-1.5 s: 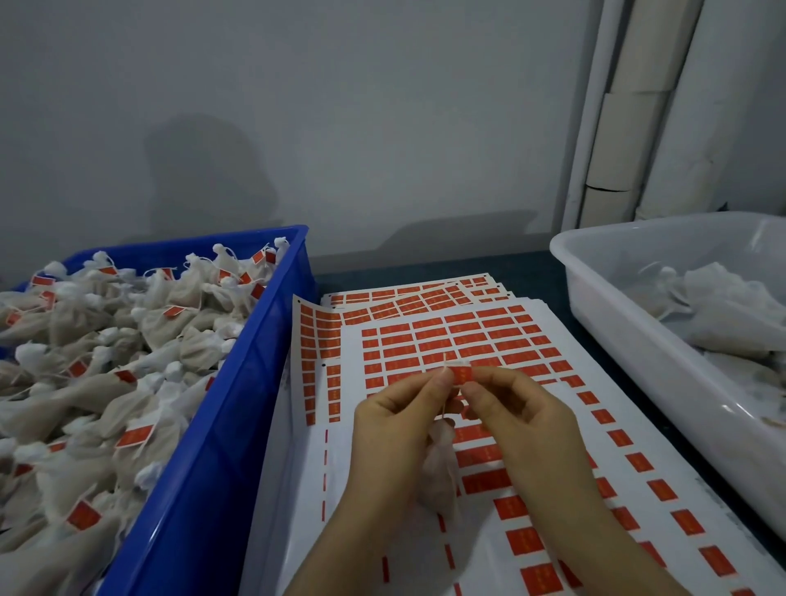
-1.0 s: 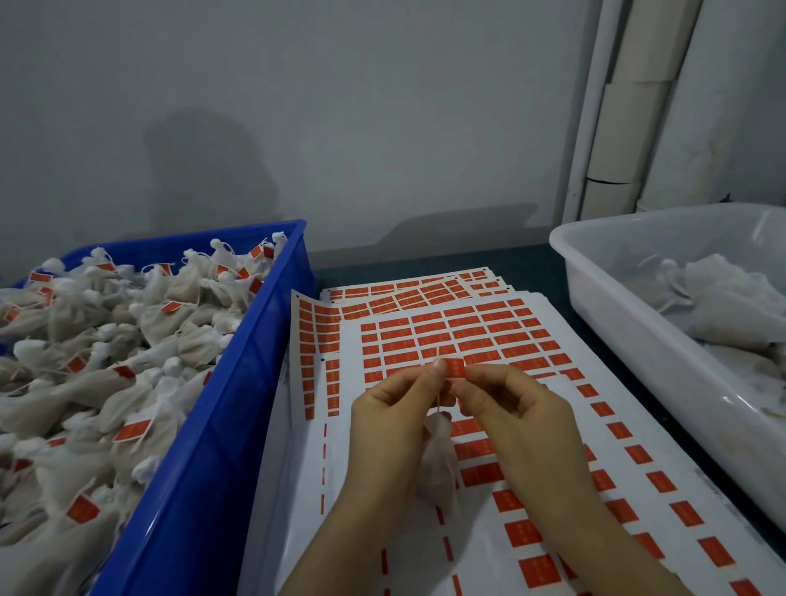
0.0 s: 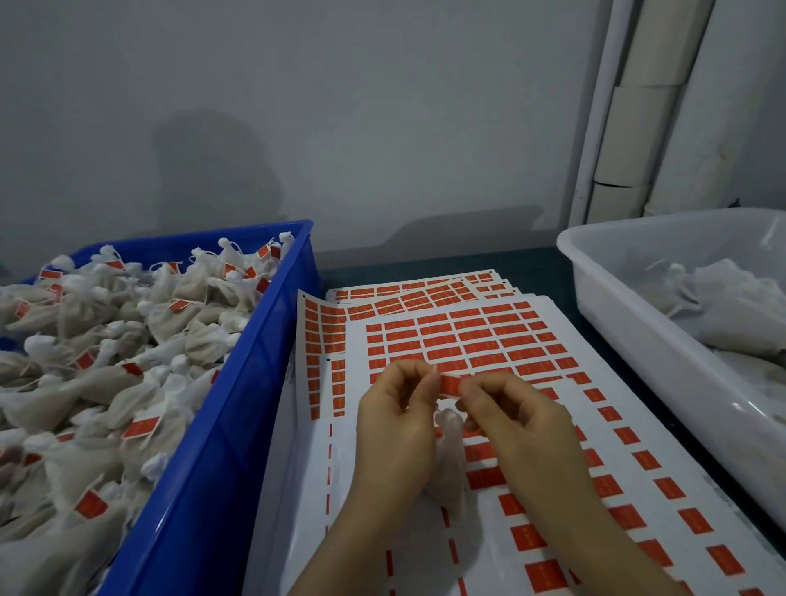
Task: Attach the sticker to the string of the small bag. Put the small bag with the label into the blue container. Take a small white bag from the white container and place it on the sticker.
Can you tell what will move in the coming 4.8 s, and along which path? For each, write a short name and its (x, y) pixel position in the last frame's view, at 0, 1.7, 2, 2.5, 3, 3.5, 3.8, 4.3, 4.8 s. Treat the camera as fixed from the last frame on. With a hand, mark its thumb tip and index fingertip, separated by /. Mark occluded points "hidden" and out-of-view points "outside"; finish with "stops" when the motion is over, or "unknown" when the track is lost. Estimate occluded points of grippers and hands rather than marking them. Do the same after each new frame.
small white drawstring bag: (450, 465) hidden (142, 407) stops
red sticker label: (450, 385) hidden (197, 339) (186, 386) stops
white plastic tub: (706, 340) (706, 340) (706, 340) (706, 340) (706, 340) outside outside outside (715, 358)
partly used sheet of red stickers: (476, 516) (476, 516) (476, 516) (476, 516) (476, 516) (476, 516) (476, 516) (473, 500) (458, 495)

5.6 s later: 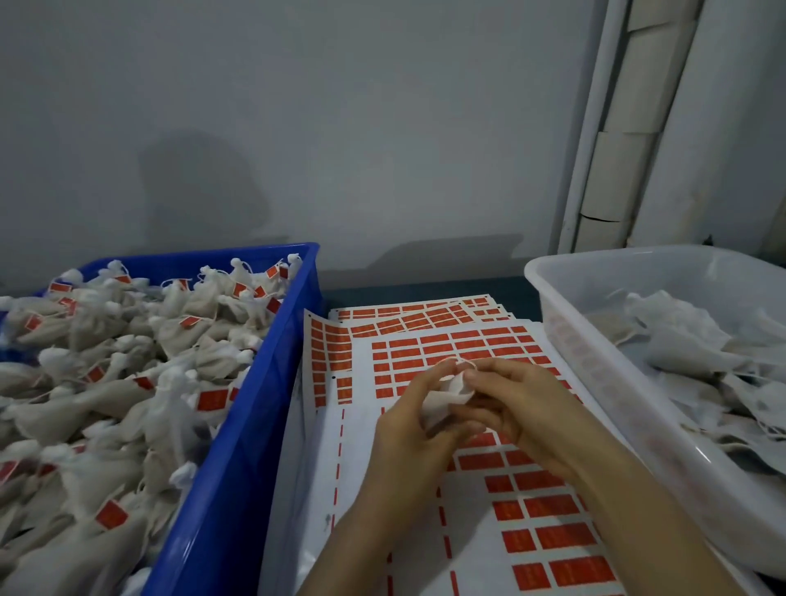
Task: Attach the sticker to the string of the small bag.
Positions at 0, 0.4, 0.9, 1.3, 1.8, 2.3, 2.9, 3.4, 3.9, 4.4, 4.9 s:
small white drawstring bag: (445, 399) (449, 421) (429, 419) (441, 424) (433, 421) (411, 417) (403, 431) (414, 431) (415, 423) (415, 426) (431, 445)
left hand: (480, 415)/(469, 365) (436, 388)/(439, 395) (458, 400)/(451, 409) (467, 417)/(459, 411) (458, 419)/(445, 381) (420, 406)/(420, 394) (401, 395)/(403, 410) (427, 423)/(425, 414) (401, 407)/(396, 407) (410, 392)/(420, 381) (420, 402)/(438, 399)
right hand: (456, 375)/(454, 369) (480, 376)/(464, 384) (468, 373)/(466, 389) (524, 347)/(500, 363) (511, 355)/(494, 370) (435, 404)/(435, 410) (421, 433)/(415, 430) (418, 452)/(410, 451) (428, 433)/(427, 433) (426, 421)/(418, 441) (438, 403)/(439, 409)

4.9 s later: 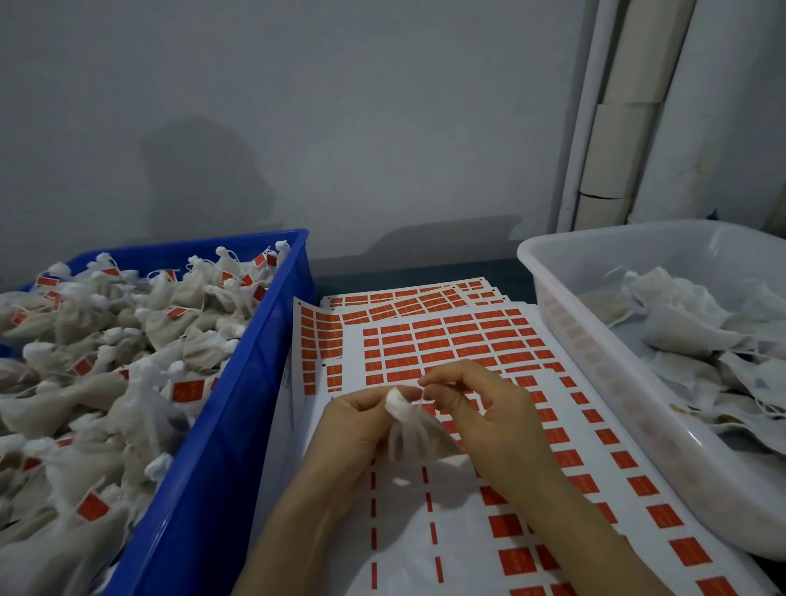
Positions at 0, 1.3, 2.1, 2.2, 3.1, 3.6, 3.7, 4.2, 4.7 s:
small white drawstring bag: (415, 431) (412, 460) (416, 432) (419, 436) (407, 488) (364, 465) (367, 468) (374, 490) (374, 491)
left hand: (405, 388)/(423, 384) (410, 379)/(417, 376) (428, 388)/(422, 388) (428, 389)/(423, 391) (433, 411)/(442, 421) (361, 385)/(359, 389) (369, 392)/(364, 396) (379, 402)/(388, 411) (377, 406)/(387, 415)
right hand: (422, 388)/(420, 395) (412, 391)/(406, 408) (454, 372)/(442, 377) (462, 365)/(453, 370) (442, 367)/(432, 375) (398, 467)/(415, 400) (398, 467)/(412, 405) (399, 448)/(407, 412) (414, 442)/(414, 433)

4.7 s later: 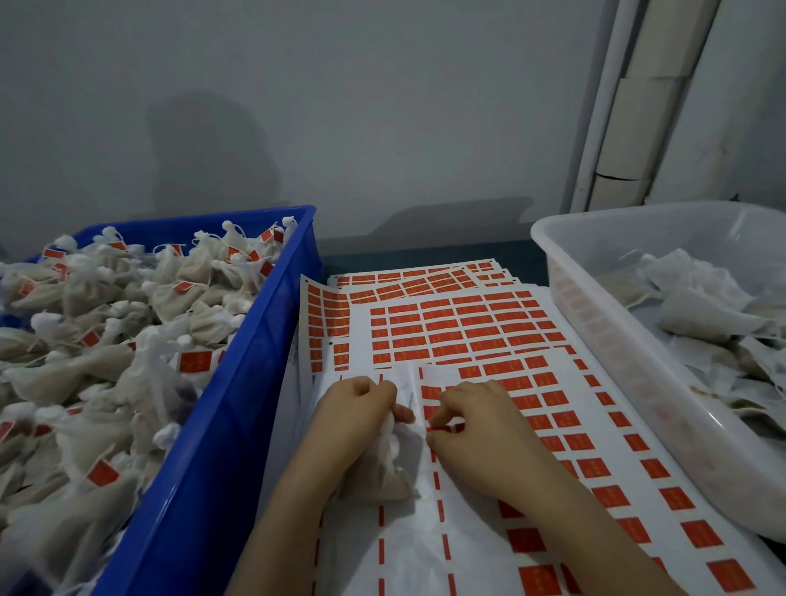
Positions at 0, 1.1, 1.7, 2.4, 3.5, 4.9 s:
small white drawstring bag: (381, 467) (380, 468) (380, 468) (402, 448) (412, 454) (414, 462)
red sticker label: (452, 426) (454, 426) (467, 417) (469, 323) (429, 354) (439, 359)
left hand: (384, 384)/(395, 393) (386, 383)/(395, 391) (389, 384)/(401, 389) (400, 349)/(402, 341) (422, 358)/(431, 347) (431, 361)/(445, 360)
right hand: (421, 420)/(421, 412) (418, 409)/(425, 403) (434, 398)/(438, 403) (472, 333)/(469, 332) (443, 350)/(451, 328) (454, 351)/(450, 346)

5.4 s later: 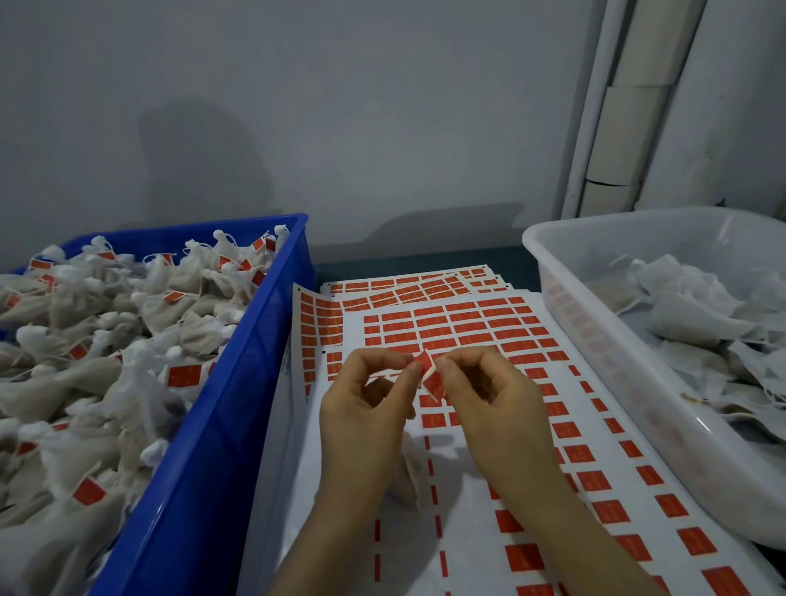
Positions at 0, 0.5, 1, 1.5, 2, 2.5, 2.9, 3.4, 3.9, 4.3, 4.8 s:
small white drawstring bag: (407, 469) (409, 468) (404, 464) (405, 467) (406, 469) (408, 469) (410, 471) (414, 472) (418, 472) (405, 459) (438, 410)
red sticker label: (430, 374) (431, 369) (424, 363) (425, 363) (424, 364) (424, 367) (427, 369) (425, 374) (426, 369) (399, 346) (423, 365)
left hand: (424, 364)/(407, 349) (427, 378)/(426, 357) (410, 360)/(414, 349) (408, 358)/(415, 352) (411, 360)/(423, 359) (414, 364)/(421, 362) (417, 366)/(422, 363) (421, 373)/(426, 371) (424, 373)/(428, 377) (391, 359)/(402, 356) (448, 391)/(446, 384)
right hand: (440, 367)/(439, 365) (435, 367)/(434, 355) (426, 368)/(438, 358) (431, 363)/(449, 348) (429, 365)/(443, 354) (425, 366)/(431, 355) (416, 374)/(426, 354) (431, 371)/(432, 371) (439, 370)/(429, 365) (394, 412)/(390, 404) (449, 360)/(438, 373)

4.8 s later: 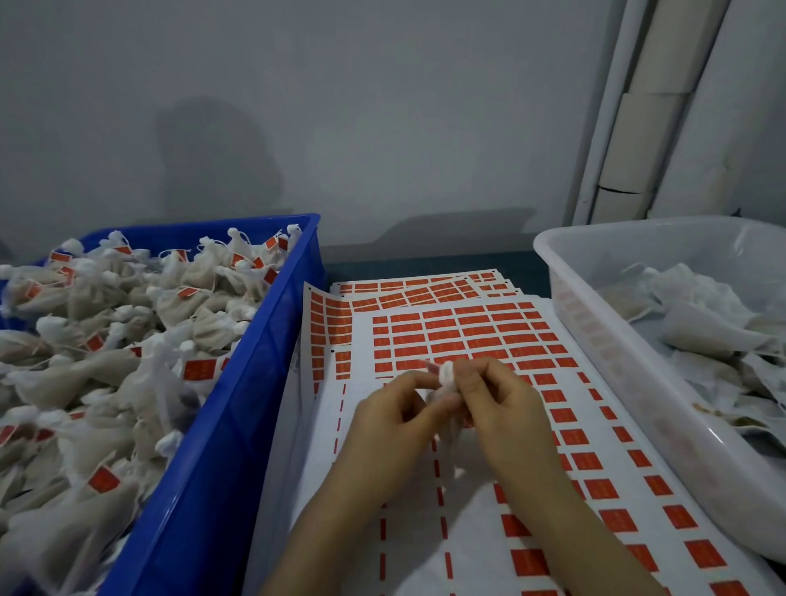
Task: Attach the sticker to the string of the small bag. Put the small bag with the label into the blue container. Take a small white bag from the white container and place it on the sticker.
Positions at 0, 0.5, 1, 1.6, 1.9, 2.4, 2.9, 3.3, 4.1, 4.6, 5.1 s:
small white drawstring bag: (447, 412) (336, 324) (230, 282) (213, 331) stops
red sticker label: (432, 367) hidden hidden (179, 355) stops
small white drawstring bag: hidden hidden hidden hidden hidden hidden (723, 400) (731, 382) (476, 378) (440, 381) (450, 401)
white plastic tub: (691, 358) (691, 358) (691, 358) (691, 358) (691, 358) (691, 358) outside (752, 369) stops
left hand: (457, 393)/(455, 387) (331, 316)/(333, 312) (237, 288)/(231, 288) (444, 390)/(453, 378) (460, 405)/(464, 388) (464, 409)/(470, 393) (457, 409)/(464, 391) (453, 406)/(463, 392) (446, 356)/(446, 333) (455, 371)/(458, 380) (460, 367)/(458, 361)
right hand: (459, 363)/(447, 376) (451, 369)/(455, 357) (436, 373)/(441, 365) (467, 358)/(462, 364) (489, 332)/(475, 310) (691, 449)/(672, 439) (756, 399)/(746, 406) (745, 329)/(747, 342) (476, 326)/(474, 329) (493, 329)/(487, 334) (465, 357)/(470, 359)

